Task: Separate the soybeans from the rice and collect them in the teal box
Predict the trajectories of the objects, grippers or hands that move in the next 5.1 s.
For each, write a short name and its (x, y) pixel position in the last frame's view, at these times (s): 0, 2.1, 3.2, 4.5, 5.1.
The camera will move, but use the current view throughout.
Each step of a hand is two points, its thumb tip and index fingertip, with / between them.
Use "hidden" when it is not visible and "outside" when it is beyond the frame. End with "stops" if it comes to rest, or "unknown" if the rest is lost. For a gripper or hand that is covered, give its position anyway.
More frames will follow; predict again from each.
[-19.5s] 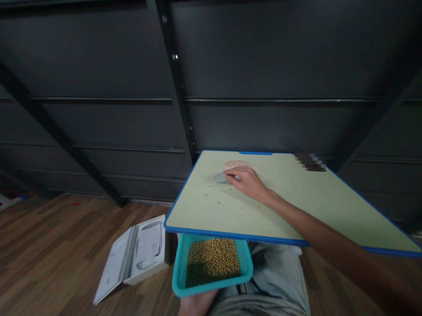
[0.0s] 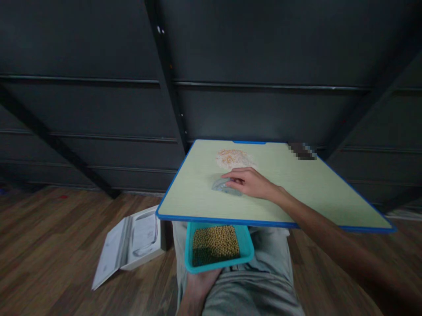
clear plastic protractor scraper: (227, 186) (239, 161) (224, 163) (225, 168) (218, 174)
right hand: (227, 184)/(222, 181) (241, 162)/(238, 162) (227, 158)/(222, 158) (225, 164)/(221, 162) (219, 170)/(214, 168)

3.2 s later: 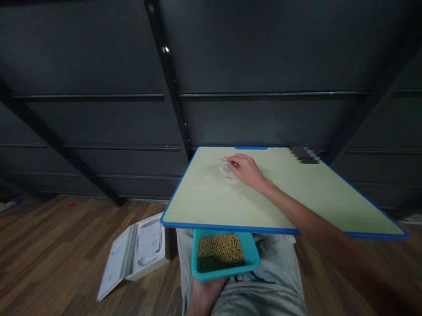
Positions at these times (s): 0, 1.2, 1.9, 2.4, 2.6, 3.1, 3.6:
teal plastic box: (224, 251) (226, 251) (226, 251) (224, 251) (217, 254) (211, 257) (228, 253)
clear plastic protractor scraper: (227, 169) (227, 175) (220, 180) (216, 188) (213, 192) (209, 203) (230, 204)
left hand: (207, 254)/(205, 239) (207, 252)/(208, 239) (208, 253)/(208, 237) (206, 254)/(207, 238) (200, 256)/(202, 243) (189, 256)/(199, 242) (207, 253)/(214, 237)
right hand: (229, 165)/(225, 165) (228, 170)/(224, 169) (222, 177)/(216, 175) (217, 186)/(211, 183) (214, 190)/(208, 188) (213, 199)/(207, 199) (233, 204)/(233, 203)

